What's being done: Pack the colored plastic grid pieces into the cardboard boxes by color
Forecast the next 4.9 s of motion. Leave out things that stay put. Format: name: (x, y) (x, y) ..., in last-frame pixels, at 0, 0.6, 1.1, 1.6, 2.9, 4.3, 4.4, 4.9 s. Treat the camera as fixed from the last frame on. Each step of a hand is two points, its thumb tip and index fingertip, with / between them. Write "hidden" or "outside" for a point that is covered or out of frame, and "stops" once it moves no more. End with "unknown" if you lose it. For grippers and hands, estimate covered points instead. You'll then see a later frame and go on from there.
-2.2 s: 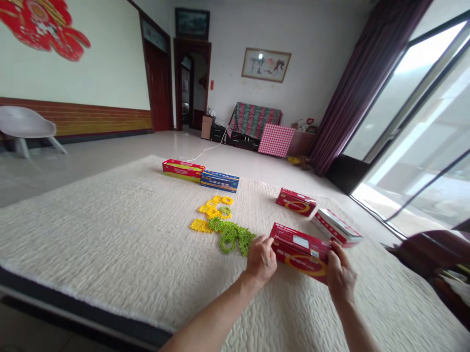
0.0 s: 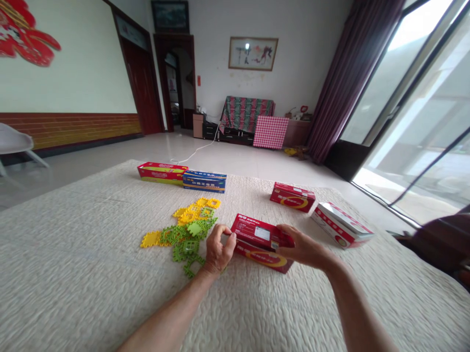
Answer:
dark red cardboard box: (261, 243) (260, 242) (260, 242) (260, 241) (263, 244) (259, 244) (259, 243) (227, 203)
red plastic grid pieces: hidden hidden hidden hidden (257, 238) (257, 238) (257, 238) (221, 211)
left hand: (232, 234)/(230, 236) (232, 235)/(231, 235) (232, 234)/(230, 232) (232, 235)/(231, 231) (239, 237)/(243, 225) (234, 221)/(242, 216) (233, 221)/(241, 216) (201, 200)/(206, 185)
right hand: (279, 249)/(272, 232) (279, 247)/(272, 237) (279, 247)/(272, 237) (281, 244)/(272, 230) (280, 237)/(284, 235) (291, 244)/(284, 228) (291, 243)/(284, 228) (251, 216)/(250, 200)

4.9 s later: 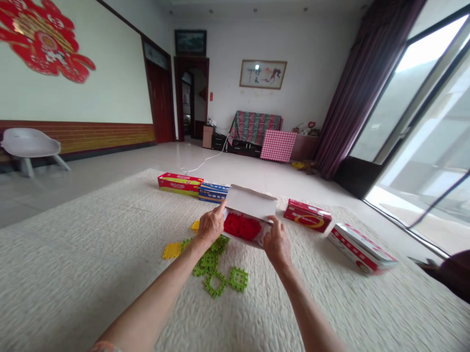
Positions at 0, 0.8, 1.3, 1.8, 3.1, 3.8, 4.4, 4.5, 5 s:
dark red cardboard box: (247, 219) (226, 206) (224, 198) (227, 193) (294, 270) stops
red plastic grid pieces: (242, 227) (221, 220) (225, 232) stops
left hand: (221, 214)/(227, 200) (201, 207)/(206, 195) (201, 200)/(206, 190) (204, 193)/(208, 183) (255, 237)/(253, 231) (268, 248)/(261, 232) (269, 248)/(270, 239) (268, 246)/(270, 239) (263, 242)/(266, 240)
right hand: (271, 234)/(269, 218) (246, 219)/(245, 207) (243, 212)/(242, 201) (244, 207)/(243, 196) (350, 267)/(352, 258) (325, 265)/(328, 250) (329, 269)/(326, 261) (326, 269)/(325, 263) (322, 276)/(323, 268)

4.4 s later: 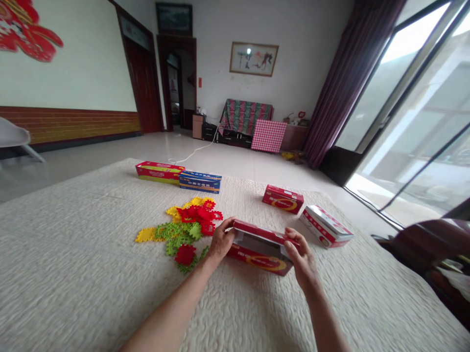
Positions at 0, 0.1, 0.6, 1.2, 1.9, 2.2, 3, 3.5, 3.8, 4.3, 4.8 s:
dark red cardboard box: (258, 247) (258, 248) (259, 247) (258, 247) (258, 246) (260, 243) (248, 198) (245, 189) stops
blue cardboard box: (200, 182) (200, 182) (200, 182) (200, 182) (200, 182) (200, 182) (200, 182) (200, 182) (200, 182) (200, 182) (215, 182)
left hand: (237, 227)/(240, 220) (236, 225)/(240, 220) (232, 222)/(237, 220) (238, 228)/(239, 220) (236, 232)/(240, 222) (236, 231)/(235, 219) (233, 199)/(233, 195) (231, 191)/(229, 190) (224, 186)/(224, 181) (178, 181)/(181, 180) (193, 177)/(193, 179)
right hand: (286, 241)/(287, 236) (284, 242)/(286, 237) (282, 249)/(284, 242) (281, 248)/(282, 245) (284, 250)/(281, 246) (283, 258)/(287, 245) (261, 205)/(269, 201) (254, 199)/(258, 196) (252, 202)/(253, 199) (219, 189)/(222, 182) (231, 187)/(236, 183)

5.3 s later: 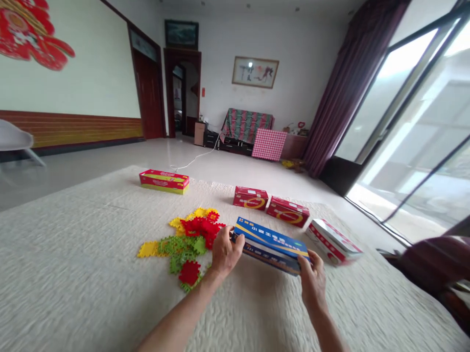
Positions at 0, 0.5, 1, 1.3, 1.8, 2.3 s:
blue cardboard box: (269, 245) (271, 258) stops
left hand: (240, 234)/(235, 228) (242, 249)/(241, 233) (242, 253)/(240, 228) (243, 252)/(241, 229) (242, 249)/(237, 228) (243, 246)/(239, 230)
right hand: (301, 252)/(304, 249) (302, 265)/(306, 251) (300, 268)/(306, 249) (301, 268)/(306, 248) (301, 267)/(304, 248) (303, 262)/(303, 249)

